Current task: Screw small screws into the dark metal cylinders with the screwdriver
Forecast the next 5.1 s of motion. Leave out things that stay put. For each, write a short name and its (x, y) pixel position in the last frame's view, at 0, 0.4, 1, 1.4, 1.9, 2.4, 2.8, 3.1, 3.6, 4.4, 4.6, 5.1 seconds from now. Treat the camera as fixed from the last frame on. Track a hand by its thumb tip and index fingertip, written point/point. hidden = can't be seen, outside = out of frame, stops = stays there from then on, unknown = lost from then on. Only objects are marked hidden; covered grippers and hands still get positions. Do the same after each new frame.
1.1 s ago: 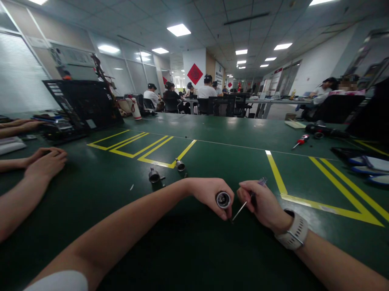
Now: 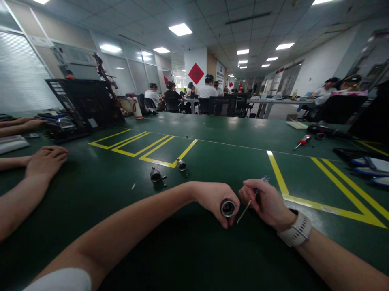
dark metal cylinder: (228, 208) (223, 180) (222, 180) (227, 188) (227, 187) (226, 186) (226, 187) (225, 186) (226, 186) stops
purple-handled screwdriver: (253, 197) (258, 189) (249, 192) (254, 197) (254, 196) (253, 188) (254, 189) (255, 189) (256, 189) (248, 210) (247, 211) (244, 231)
left hand: (226, 231)/(232, 224) (232, 195)/(226, 187) (230, 188)/(224, 186) (229, 192)/(227, 191) (233, 191)/(227, 189) (235, 194)/(229, 190) (234, 194)/(229, 190) (234, 194)/(229, 190) (234, 195)/(229, 190) (235, 200)/(229, 194) stops
right hand: (243, 181)/(256, 201) (251, 174)/(256, 192) (236, 187)/(235, 193) (238, 190)/(238, 200) (241, 188)/(241, 197) (248, 182)/(245, 189) (248, 182)/(245, 189) (249, 182)/(247, 188) (249, 183)/(247, 189) (242, 202)/(247, 214) (238, 207)/(244, 218) (222, 238)/(224, 249)

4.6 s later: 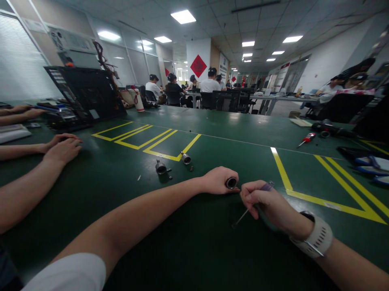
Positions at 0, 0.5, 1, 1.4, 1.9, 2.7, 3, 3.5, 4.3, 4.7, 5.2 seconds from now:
purple-handled screwdriver: (255, 203) (252, 221) (256, 225) (260, 222) (274, 190) (252, 204) (264, 189) (261, 194) (266, 190) (265, 185) (265, 185)
left hand: (239, 193)/(233, 188) (240, 194)/(233, 187) (240, 194)/(233, 187) (240, 193)/(233, 187) (241, 190)/(236, 179) (236, 190)/(235, 186) (241, 192)/(235, 188) (240, 191)/(236, 186) (241, 190)/(235, 186) (239, 190)/(236, 187) (238, 188)/(234, 184)
right hand: (245, 199)/(251, 210) (230, 227)/(232, 238) (229, 230)/(227, 243) (230, 227)/(224, 239) (242, 182)/(241, 188) (239, 199)/(236, 199) (247, 185)/(245, 190) (244, 189)/(242, 190) (247, 184)/(246, 187) (250, 181)/(249, 185) (251, 182)/(251, 185)

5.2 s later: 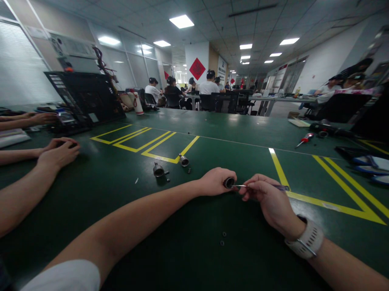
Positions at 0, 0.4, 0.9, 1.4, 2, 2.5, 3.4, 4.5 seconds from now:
dark metal cylinder: (229, 183) (230, 184) (229, 184) (229, 184) (229, 187) (224, 172) (225, 172) (230, 231)
purple-handled screwdriver: (261, 187) (262, 187) (262, 188) (261, 190) (260, 191) (261, 185) outside outside
left hand: (235, 190)/(232, 186) (237, 193)/(232, 188) (237, 193)/(232, 188) (238, 194)/(232, 187) (237, 198)/(233, 192) (232, 178)/(227, 175) (238, 179)/(227, 174) (260, 240)/(249, 226)
right hand: (248, 184)/(248, 187) (247, 185)/(247, 187) (247, 186)/(246, 189) (248, 190)/(247, 194) (244, 192)/(245, 196) (246, 180)/(243, 182) outside outside

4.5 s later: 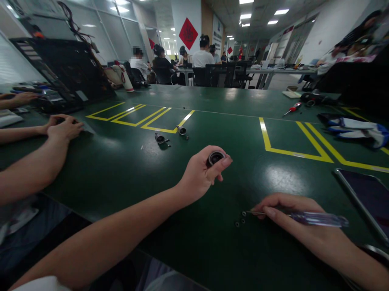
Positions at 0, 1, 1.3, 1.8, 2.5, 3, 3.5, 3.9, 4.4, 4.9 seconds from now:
dark metal cylinder: (215, 160) (230, 181) (231, 183) (231, 184) (231, 184) (233, 183) (233, 186) (233, 185) (233, 187) (234, 189)
purple-handled screwdriver: (298, 217) (280, 238) (283, 232) (279, 220) (270, 232) (284, 224) (278, 223) (277, 219) (275, 227) (275, 227)
small metal nut: (244, 213) (236, 201) (236, 201) (236, 202) (236, 194) (236, 187) hidden hidden hidden hidden
left hand: (233, 159)/(229, 158) (233, 190)/(239, 175) (234, 191)/(239, 176) (235, 193)/(240, 178) (233, 193)/(239, 178) (238, 195)/(241, 178) (240, 198)/(241, 180) (238, 196)/(240, 178) (239, 199)/(241, 180) (240, 199)/(241, 184)
right hand: (262, 207)/(256, 215) (262, 220)/(244, 214) (257, 218)/(244, 210) (251, 210)/(243, 212) (251, 213)/(236, 221) (254, 207)/(245, 202) (249, 206)/(244, 198) (250, 205)/(250, 207) (253, 211)/(245, 210) (260, 212)/(246, 209)

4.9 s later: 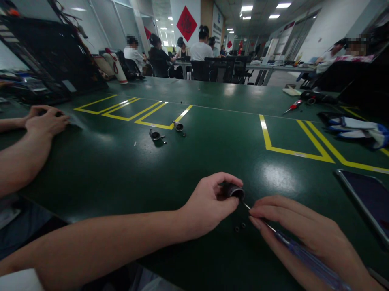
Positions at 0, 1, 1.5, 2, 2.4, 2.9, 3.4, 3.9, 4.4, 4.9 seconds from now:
purple-handled screwdriver: (284, 240) (285, 242) (286, 243) (278, 253) (279, 254) (299, 211) (286, 246) (289, 253) (283, 252) (283, 253)
small metal nut: (243, 226) (243, 226) (243, 226) (243, 226) (243, 226) (243, 226) (241, 218) hidden hidden hidden
left hand: (241, 203)/(242, 186) (239, 203)/(242, 188) (237, 201)/(242, 189) (238, 201)/(243, 190) (237, 200)/(242, 192) (239, 193)/(240, 184) (240, 196)/(240, 181) (241, 198)/(240, 184) stops
right hand: (265, 221)/(250, 217) (269, 223)/(252, 224) (269, 223)/(251, 222) (268, 234)/(248, 228) (269, 233)/(250, 234) (270, 217)/(267, 224) (264, 226)/(259, 238) (268, 229)/(255, 226) (260, 228)/(244, 219) (262, 231)/(246, 223)

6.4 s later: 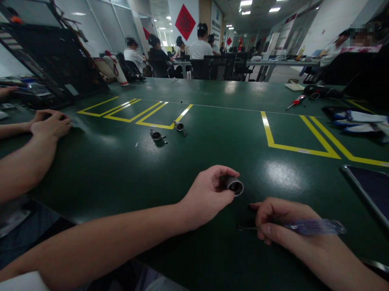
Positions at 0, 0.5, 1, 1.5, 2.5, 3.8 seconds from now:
dark metal cylinder: (235, 186) (236, 187) (240, 194) (238, 195) (227, 161) (216, 133)
purple-handled screwdriver: (293, 228) (298, 264) (288, 245) (284, 253) (271, 237) (266, 230)
small metal nut: (239, 229) (239, 208) hidden hidden hidden hidden
left hand: (237, 197)/(239, 176) (238, 194)/(240, 177) (239, 199)/(249, 187) (235, 194)/(250, 186) (225, 162)/(231, 157) (194, 132)/(191, 134)
right hand: (261, 223)/(263, 238) (273, 234)/(262, 242) (263, 220)/(252, 217) (260, 227)/(247, 219) (254, 215)/(243, 215) (254, 218)/(241, 213)

